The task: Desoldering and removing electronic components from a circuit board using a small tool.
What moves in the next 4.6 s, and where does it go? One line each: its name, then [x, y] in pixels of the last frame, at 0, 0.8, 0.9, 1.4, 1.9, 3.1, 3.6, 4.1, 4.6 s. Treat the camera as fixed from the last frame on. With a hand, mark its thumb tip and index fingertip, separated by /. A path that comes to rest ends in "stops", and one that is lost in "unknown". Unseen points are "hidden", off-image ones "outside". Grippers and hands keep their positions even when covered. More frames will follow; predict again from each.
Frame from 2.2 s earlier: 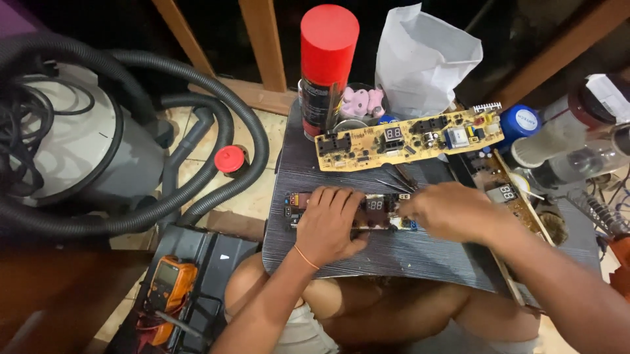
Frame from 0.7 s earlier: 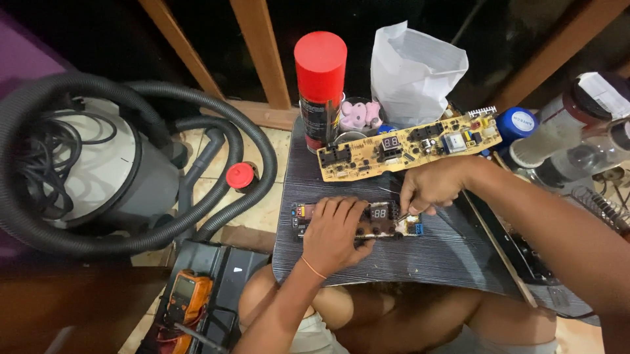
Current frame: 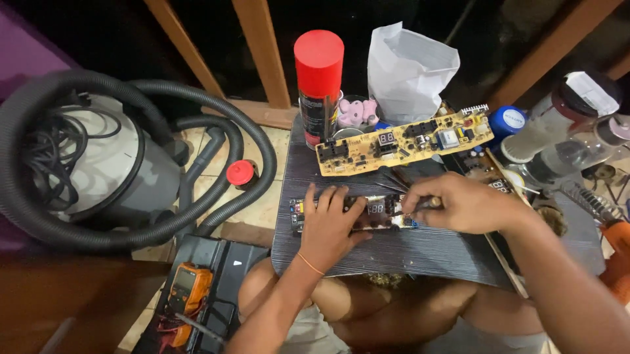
dark brown circuit board with digit display: [362, 213] [355, 221] [354, 226] [372, 212] [392, 208] [389, 230] [387, 231] [391, 229] [395, 229]
small precision screwdriver: [425, 203] [410, 209] [411, 211] [448, 219] [453, 191] [402, 248] [414, 243] [399, 254] [399, 238]
left hand: [364, 236]/[364, 199] [368, 251]/[344, 214] [373, 233]/[345, 215] [382, 207]/[368, 192] [392, 220]/[377, 188] [336, 202]/[346, 209] [333, 205]/[343, 212] stops
right hand: [421, 214]/[410, 216] [391, 218]/[390, 210] [392, 219]/[391, 210] [416, 209]/[412, 203] [420, 187]/[411, 181] [382, 244]/[370, 236] [394, 235]/[384, 233] [375, 243]/[369, 239] [379, 234]/[369, 235]

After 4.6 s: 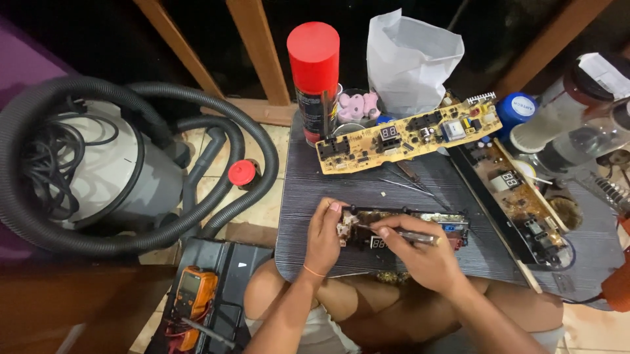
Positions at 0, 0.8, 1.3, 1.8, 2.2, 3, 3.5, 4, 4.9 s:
small precision screwdriver: [404, 234] [404, 240] [413, 236] [417, 242] [415, 241] [410, 239] [429, 223] [413, 204] [416, 216]
left hand: [336, 205]/[346, 213] [351, 223]/[348, 213] [355, 216]/[350, 209] [349, 221]/[349, 210] [347, 226]/[349, 208] [353, 218]/[346, 209] stops
right hand: [383, 230]/[373, 231] [385, 236]/[376, 231] [390, 231]/[379, 231] [396, 235]/[388, 229] [391, 233]/[382, 224] [387, 232]/[377, 229] [405, 224]/[401, 218] [389, 208]/[386, 205] [389, 219]/[386, 222]

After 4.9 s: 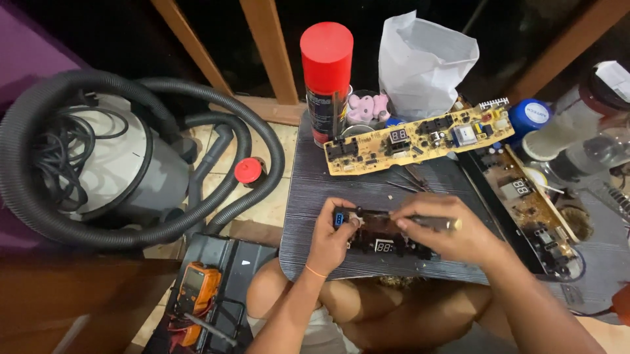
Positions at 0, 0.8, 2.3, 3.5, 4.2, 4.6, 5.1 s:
small precision screwdriver: [423, 221] [425, 209] [423, 217] [413, 190] [422, 214] [410, 190] [404, 186]
right hand: [396, 224]/[392, 227] [401, 215]/[396, 212] [397, 218]/[392, 221] [394, 201]/[391, 203] [397, 220]/[392, 224] [390, 204]/[387, 210] [388, 202]/[387, 207]

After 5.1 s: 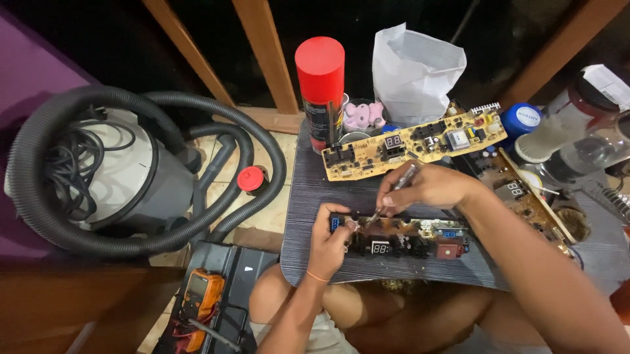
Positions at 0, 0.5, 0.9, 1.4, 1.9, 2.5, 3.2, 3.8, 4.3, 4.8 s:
small precision screwdriver: [396, 189] [415, 207] [412, 199] [406, 191] [401, 187] [423, 202] [404, 192] [396, 187] [398, 185] [417, 215]
right hand: [380, 205]/[380, 210] [392, 219]/[388, 219] [393, 212]/[388, 213] [384, 208]/[381, 213] [387, 198]/[382, 201] [406, 216]/[399, 212] [385, 210]/[380, 213] [383, 199]/[379, 200] [389, 197]/[383, 195] [391, 218]/[383, 222]

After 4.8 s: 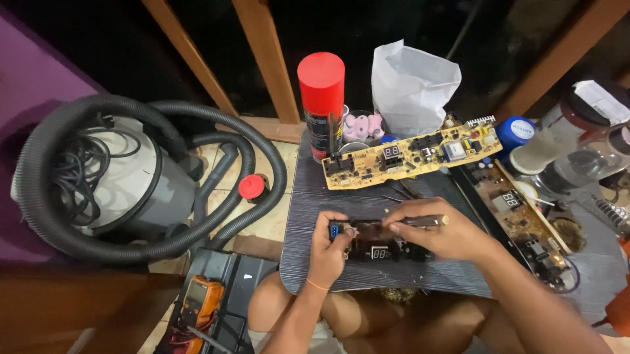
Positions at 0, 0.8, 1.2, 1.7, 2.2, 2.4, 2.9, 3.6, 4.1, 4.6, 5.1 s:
dark brown circuit board with digit display: [394, 243] [395, 239] [395, 242] [397, 244] [396, 244] [396, 242] [397, 243] [377, 243] [377, 244] [373, 244] [364, 245]
small precision screwdriver: [415, 221] [399, 194] [399, 192] [400, 194] [420, 217] [406, 207] [396, 192] [392, 249] [386, 250] [380, 248] [375, 257]
right hand: [390, 224]/[382, 228] [382, 213]/[380, 218] [387, 205]/[380, 209] [393, 207]/[387, 209] [393, 226]/[387, 225] [388, 226]/[383, 226] [387, 209]/[381, 208] [382, 234]/[372, 228] [373, 237]/[372, 232] [380, 240]/[379, 240] [370, 233]/[374, 246]

